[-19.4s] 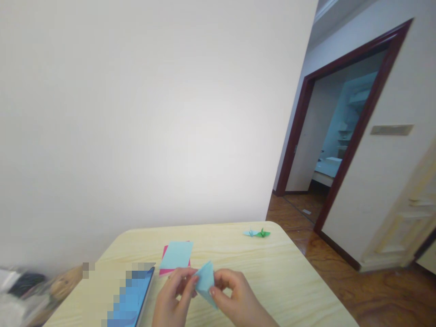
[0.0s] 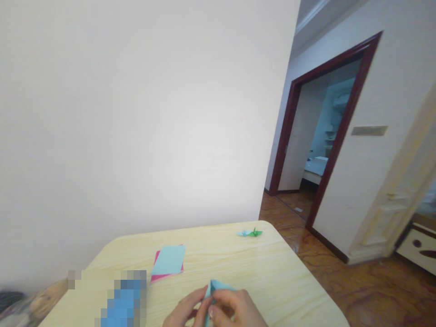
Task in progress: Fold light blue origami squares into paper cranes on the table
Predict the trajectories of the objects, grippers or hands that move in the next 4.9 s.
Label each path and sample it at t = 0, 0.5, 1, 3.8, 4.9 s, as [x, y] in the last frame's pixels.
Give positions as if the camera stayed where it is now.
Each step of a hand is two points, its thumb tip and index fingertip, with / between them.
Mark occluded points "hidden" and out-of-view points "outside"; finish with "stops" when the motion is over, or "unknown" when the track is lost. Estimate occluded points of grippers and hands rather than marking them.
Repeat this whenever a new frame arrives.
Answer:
light blue folded origami paper: [214, 296] [219, 310] [217, 314] [207, 310] outside
right hand: [211, 313]/[203, 316] [220, 291]/[214, 292] [221, 288]/[215, 290] [218, 307]/[216, 294] [223, 306]/[217, 307]

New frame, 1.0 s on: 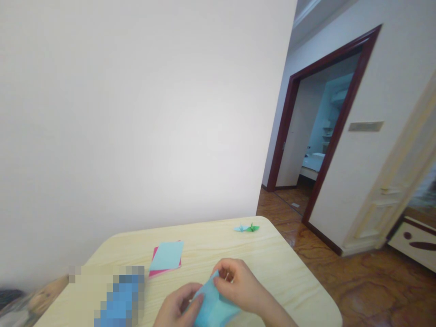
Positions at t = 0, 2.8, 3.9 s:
light blue folded origami paper: [214, 306] [204, 303] [213, 319]
left hand: [209, 294]/[212, 295] [206, 302]/[206, 287] [211, 304]/[211, 311]
right hand: [218, 281]/[211, 284] [215, 299]/[212, 287] [220, 299]/[213, 299]

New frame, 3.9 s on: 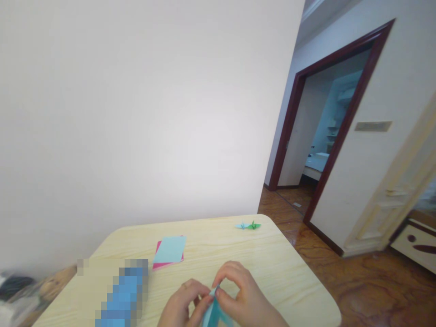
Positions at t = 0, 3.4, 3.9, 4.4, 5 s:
light blue folded origami paper: [215, 311] [211, 303] [212, 306] [207, 300] [203, 293]
left hand: [213, 296]/[213, 303] [206, 295]/[208, 296] unknown
right hand: [221, 292]/[215, 292] [217, 292]/[214, 289] [217, 292]/[214, 292] [232, 266]/[230, 269] [209, 290]/[211, 284]

